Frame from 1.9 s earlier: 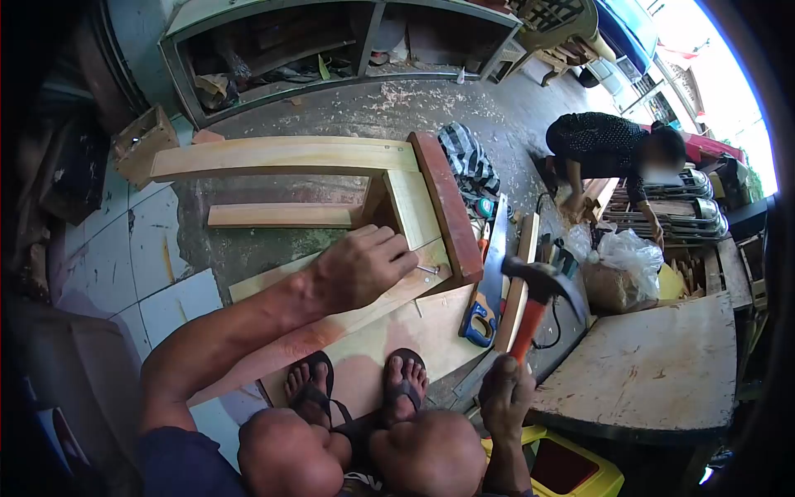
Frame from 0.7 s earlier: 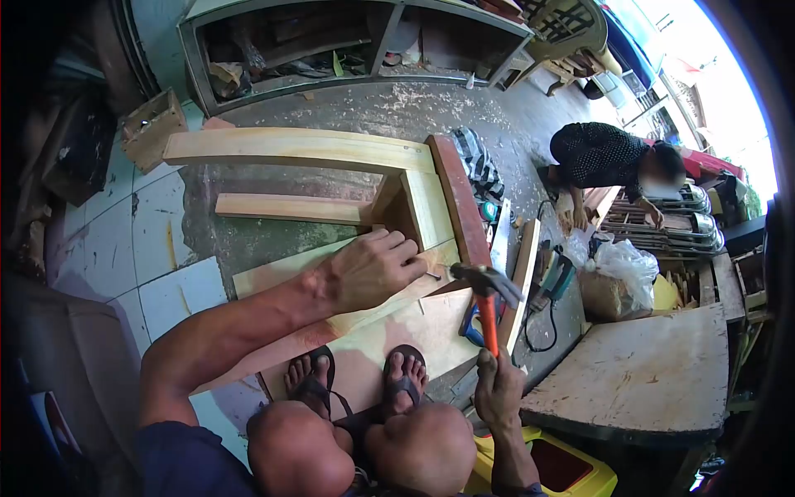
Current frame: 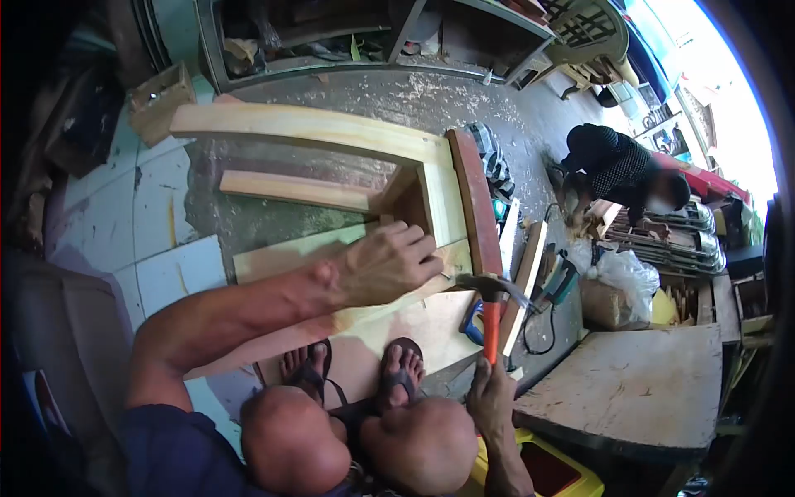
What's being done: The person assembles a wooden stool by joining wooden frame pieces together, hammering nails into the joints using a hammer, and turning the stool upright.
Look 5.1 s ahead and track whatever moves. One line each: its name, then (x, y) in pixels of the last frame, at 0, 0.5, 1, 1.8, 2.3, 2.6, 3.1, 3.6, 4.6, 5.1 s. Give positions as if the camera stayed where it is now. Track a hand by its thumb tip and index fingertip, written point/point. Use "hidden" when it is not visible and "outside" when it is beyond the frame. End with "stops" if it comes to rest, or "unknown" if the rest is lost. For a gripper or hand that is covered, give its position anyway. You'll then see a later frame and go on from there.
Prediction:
wooden stool with reddish-brown seat: (442, 201) (441, 203) (443, 201) (443, 209) (440, 209) (439, 211) (443, 215) (440, 216) (443, 195) (435, 170)
claw hammer with orange handle: (492, 326) (657, 460) (578, 327) (480, 341) (633, 394) (628, 399) (508, 356) (654, 460) (526, 269) (573, 179)
left hand: (423, 272)/(420, 265) (423, 278)/(419, 269) (419, 271)/(420, 263) (417, 273)/(415, 264) (425, 280)/(420, 269) (421, 281)/(417, 270) (428, 278)/(435, 270) (426, 283)/(430, 272) (375, 228)/(358, 221) (444, 81)/(419, 80)
right hand: (481, 360)/(479, 367) (528, 402)/(517, 394) (519, 384)/(517, 386) (480, 385)/(475, 389) (555, 421)/(538, 418) (509, 407)/(497, 416) (493, 387)/(480, 398) (545, 425)/(530, 428) (463, 292)/(487, 290) (542, 178)/(540, 183)

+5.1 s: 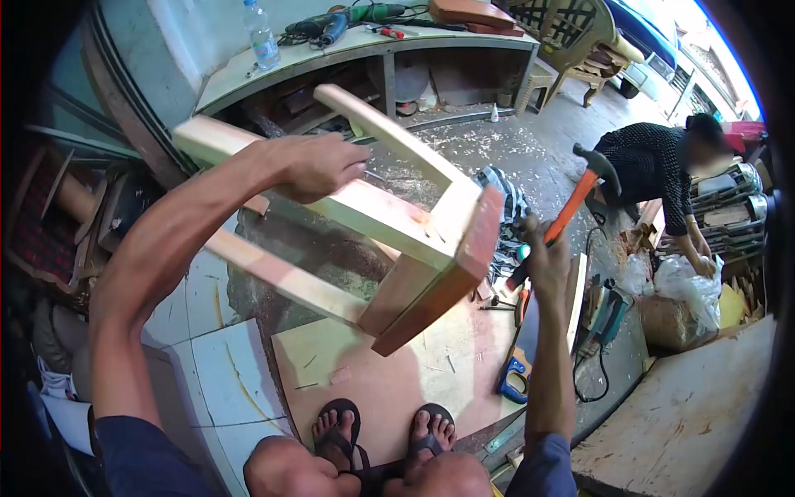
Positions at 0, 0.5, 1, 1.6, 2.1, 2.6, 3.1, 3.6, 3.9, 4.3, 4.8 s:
wooden stool with reddish-brown seat: (416, 242) (445, 288) (347, 282) (334, 267) (306, 240) (297, 282) (297, 282) (286, 297) (298, 293) stops
claw hammer with orange handle: (569, 209) (557, 274) (386, 343) (421, 369) (508, 377) (491, 367) (480, 357) (432, 361) (398, 362) (395, 410) (366, 380)
steel nail: (374, 175) (446, 210) hidden hidden hidden hidden (300, 321) (298, 322) (332, 340) (338, 339) hidden
left hand: (363, 164)/(348, 169) (443, 196)/(419, 184) (414, 238)/(412, 222) (407, 288)/(406, 279) (448, 307)/(441, 301) (331, 323)/(343, 296) (292, 342)/(285, 327) (298, 340)/(304, 340) (325, 347)/(323, 344) stops
right hand: (527, 221)/(533, 224) (521, 291)/(533, 298) (363, 341)/(365, 340) (421, 379)/(421, 388) (493, 390)/(493, 394) (477, 397)/(477, 400) (462, 396)/(467, 391) (426, 419)/(437, 403) (400, 424)/(406, 405) (374, 445)/(390, 420) (394, 423)/(402, 415)

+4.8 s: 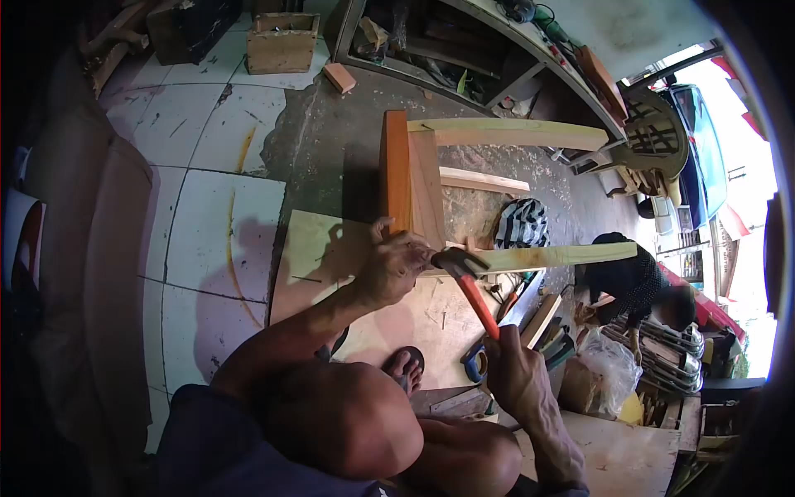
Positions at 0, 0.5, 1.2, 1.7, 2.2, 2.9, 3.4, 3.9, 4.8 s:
wooden stool with reddish-brown seat: (425, 189) (433, 185) (421, 143) (424, 138) (426, 135) (429, 146) (431, 144) (431, 149) (434, 151)
claw hammer with orange handle: (477, 302) (530, 299) (539, 198) (570, 176) (463, 208) (508, 222) (480, 214) (702, 412) (507, 233)
left hand: (425, 258)/(433, 254) (427, 262)/(426, 207) (392, 199)/(411, 178) (394, 197)/(412, 178) (396, 195)/(411, 171) (396, 207)/(376, 155) (395, 207)/(381, 162) (396, 211)/(377, 163) (399, 215)/(377, 164)
right hand: (490, 347)/(500, 341) (521, 341)/(522, 335) (525, 257)/(524, 258) (503, 226)/(501, 229) (463, 250)/(473, 257) (468, 252)/(469, 261) (462, 258)/(457, 270) (530, 303)/(534, 306) (461, 272)/(456, 283)

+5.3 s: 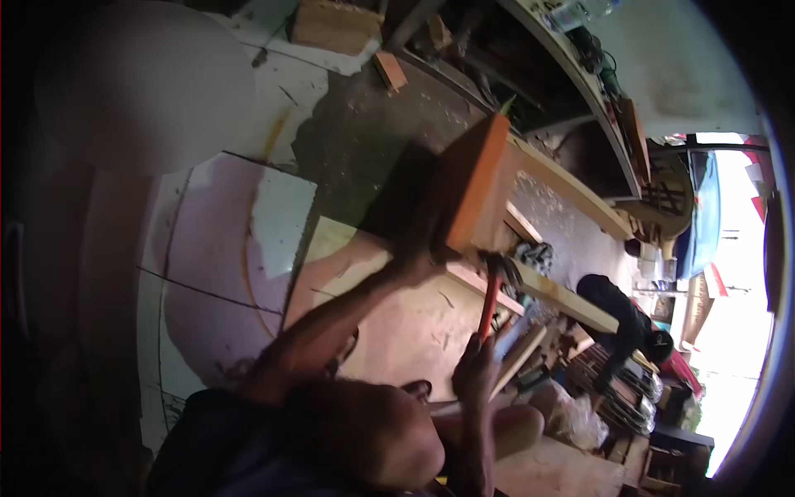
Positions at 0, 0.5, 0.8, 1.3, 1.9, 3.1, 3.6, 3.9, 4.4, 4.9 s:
wooden stool with reddish-brown seat: (494, 205) (490, 198) (494, 203) (499, 202) (494, 203) (477, 219) (479, 218) (483, 218) (482, 200) (482, 200)
claw hammer with orange handle: (489, 307) (530, 350) (561, 383) (616, 448) (512, 354) (415, 356) (415, 356) (415, 356) (415, 356) (403, 347)
left hand: (439, 254)/(433, 205) (441, 258)/(439, 205) (445, 253)/(441, 198) (447, 254)/(440, 201) (449, 259)/(443, 206) (458, 255)/(496, 248) (458, 258)/(491, 246) (459, 258)/(493, 246) (479, 307)/(502, 294) (470, 298)/(467, 298)
right hand: (483, 349)/(485, 354) (563, 379)/(569, 362) (529, 353)/(527, 348) (521, 336)/(515, 332) (520, 372)/(525, 379) (524, 276)/(521, 274) (535, 303)/(533, 300) (535, 300)/(536, 298) (544, 310)/(541, 308) (446, 345)/(446, 335)

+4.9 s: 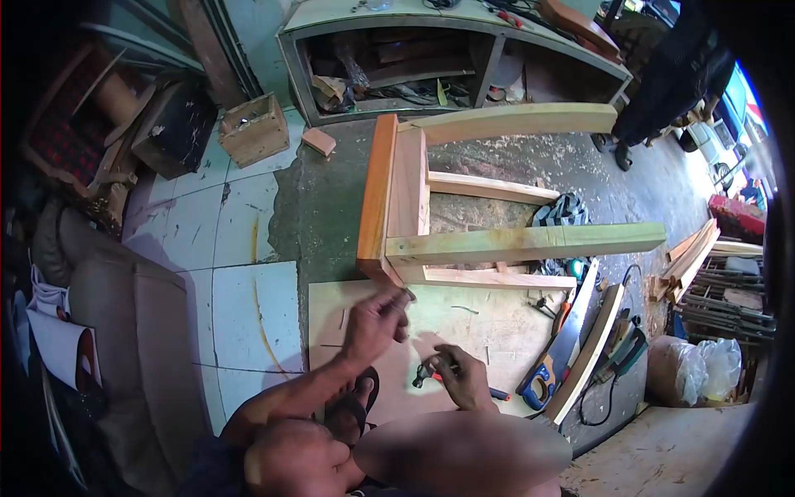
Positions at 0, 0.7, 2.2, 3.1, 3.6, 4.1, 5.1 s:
claw hammer with orange handle: (437, 376) (519, 326) (454, 294) (439, 295) (435, 296) (433, 295) (429, 301)
long steel nail: (409, 296) (399, 257) (402, 261) (399, 268) hidden hidden hidden
left hand: (410, 301)/(417, 303) (399, 275)/(410, 281) (401, 273)/(413, 282) (400, 273)/(410, 284) (401, 273)/(409, 284) (400, 275)/(407, 286) (399, 276)/(403, 293)
right hand: (436, 361)/(439, 350) (478, 358)/(487, 350) (449, 333)/(459, 334) (430, 332)/(444, 335) (429, 334)/(443, 338) (427, 335)/(440, 337) (424, 338)/(437, 339)

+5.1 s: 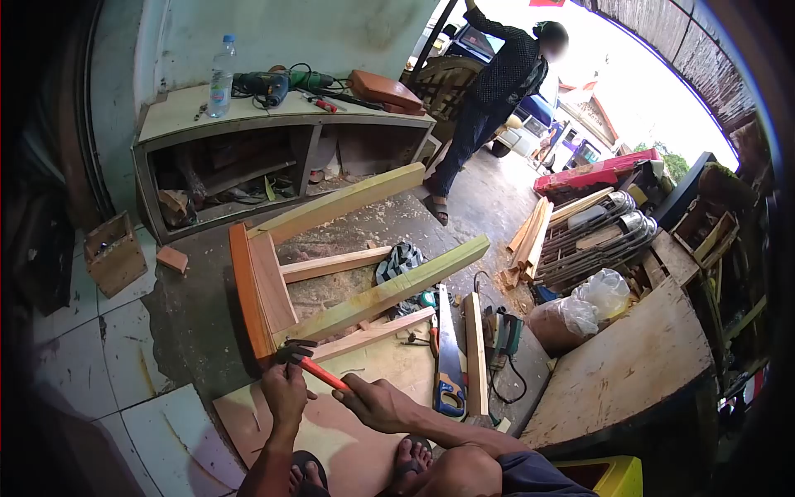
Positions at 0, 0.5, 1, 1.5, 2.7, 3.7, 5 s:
claw hammer with orange handle: (322, 374) (323, 371) (322, 374) (332, 361) (344, 318) hidden (387, 429)
long steel nail: hidden hidden hidden hidden (296, 346) (297, 347) (341, 382)
left hand: (293, 361)/(302, 373) (294, 359)/(303, 373) (294, 361)/(302, 373) (295, 358)/(302, 364) (298, 354)/(306, 358) (301, 357)/(309, 364) (340, 394)/(340, 403)
right hand: (339, 395)/(349, 393) (340, 393)/(350, 391) (339, 396)/(349, 394) (345, 387)/(350, 372) (349, 354)/(359, 357) (419, 351)/(420, 350) (376, 454)/(382, 458)

